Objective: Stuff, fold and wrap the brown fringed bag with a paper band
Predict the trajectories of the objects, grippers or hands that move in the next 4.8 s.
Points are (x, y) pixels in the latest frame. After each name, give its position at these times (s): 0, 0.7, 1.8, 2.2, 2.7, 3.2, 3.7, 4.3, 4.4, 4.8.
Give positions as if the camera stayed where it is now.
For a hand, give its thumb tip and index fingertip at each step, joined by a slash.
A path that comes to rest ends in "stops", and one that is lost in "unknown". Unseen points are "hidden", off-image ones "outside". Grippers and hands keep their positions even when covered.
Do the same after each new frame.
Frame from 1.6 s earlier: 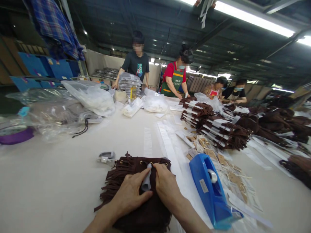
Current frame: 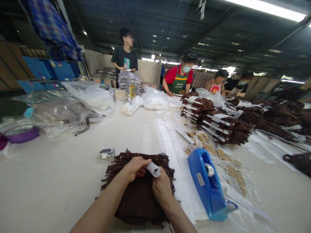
brown fringed bag: (138, 190) (138, 189) (137, 189) (136, 185) (134, 179) (134, 179) (133, 179) (137, 182) (137, 183) (137, 187)
translucent white paper band: (147, 138) (147, 138) (147, 138) (147, 138) (145, 137) (145, 138) (144, 143) (146, 146) (147, 144) (147, 138)
left hand: (153, 160)/(146, 164) (144, 168)/(141, 163) (153, 155)/(148, 158) (152, 154)/(147, 159) (151, 155)/(149, 159) (150, 155)/(149, 157) (151, 155)/(149, 158) (148, 165)/(150, 160) (146, 168)/(149, 161) (147, 169)/(151, 162)
right hand: (156, 174)/(150, 175) (153, 177)/(144, 168) (148, 189)/(142, 173) (149, 181)/(142, 172) (145, 145)/(148, 144) (145, 144)/(146, 145) (144, 143)/(145, 143) (147, 136)/(151, 135) (147, 135)/(152, 132) (145, 133)/(151, 128)

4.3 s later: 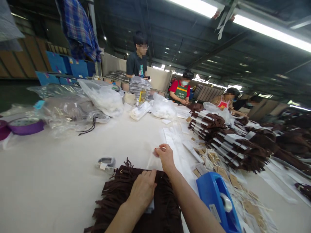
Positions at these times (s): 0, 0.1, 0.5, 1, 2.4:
brown fringed bag: (139, 202) (139, 204) (139, 209) hidden (136, 232)
translucent white paper band: (155, 159) (156, 158) (159, 153) (153, 221) (146, 213)
right hand: (156, 148)/(160, 147) (157, 147)/(162, 145) (159, 147)/(165, 141) outside/(150, 232) (156, 189)/(151, 180)

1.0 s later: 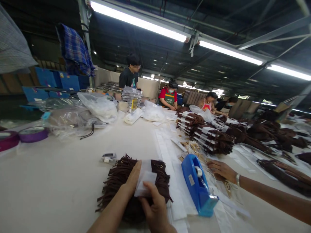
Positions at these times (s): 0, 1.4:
right hand: (144, 198)/(144, 184) (148, 166)/(144, 161)

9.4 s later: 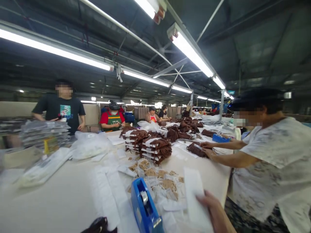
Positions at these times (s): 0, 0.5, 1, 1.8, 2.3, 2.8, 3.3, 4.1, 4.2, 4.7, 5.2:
brown fringed bag: (99, 227) outside outside outside outside outside outside outside outside outside outside
white rectangular foam insert: (196, 199) outside hidden hidden outside outside outside hidden hidden hidden hidden
left hand: outside/(124, 222) outside unknown
right hand: (192, 166)/(192, 165) outside unknown

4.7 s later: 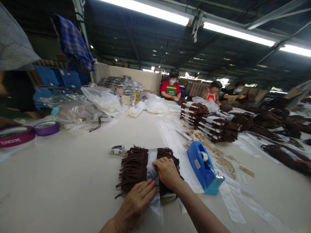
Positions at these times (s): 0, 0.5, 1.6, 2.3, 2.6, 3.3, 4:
left hand: (149, 198)/(157, 189) (150, 199)/(157, 190) (158, 196)/(159, 194) (157, 196)/(159, 193) (157, 195)/(159, 192) (155, 193)/(157, 191) (155, 197)/(158, 194)
right hand: (159, 166)/(152, 163) (163, 205)/(154, 199) (169, 211)/(161, 206) (162, 213)/(160, 221) (165, 220)/(160, 231) (164, 224)/(157, 229) (163, 219)/(157, 227)

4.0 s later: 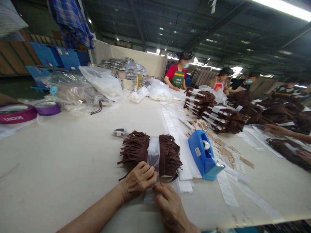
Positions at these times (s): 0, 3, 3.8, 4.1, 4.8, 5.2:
piece of clear tape: hidden (215, 182) (150, 158) (154, 155) hidden hidden
left hand: (154, 178)/(157, 176) (149, 180)/(161, 174) (152, 185)/(156, 175) (152, 184)/(156, 173) (160, 153)/(159, 144) (160, 155)/(159, 147)
right hand: (161, 198)/(154, 203) (213, 183)/(214, 189) (153, 161)/(154, 157) (158, 155)/(157, 151) (167, 163)/(160, 155) (152, 139)/(152, 136)

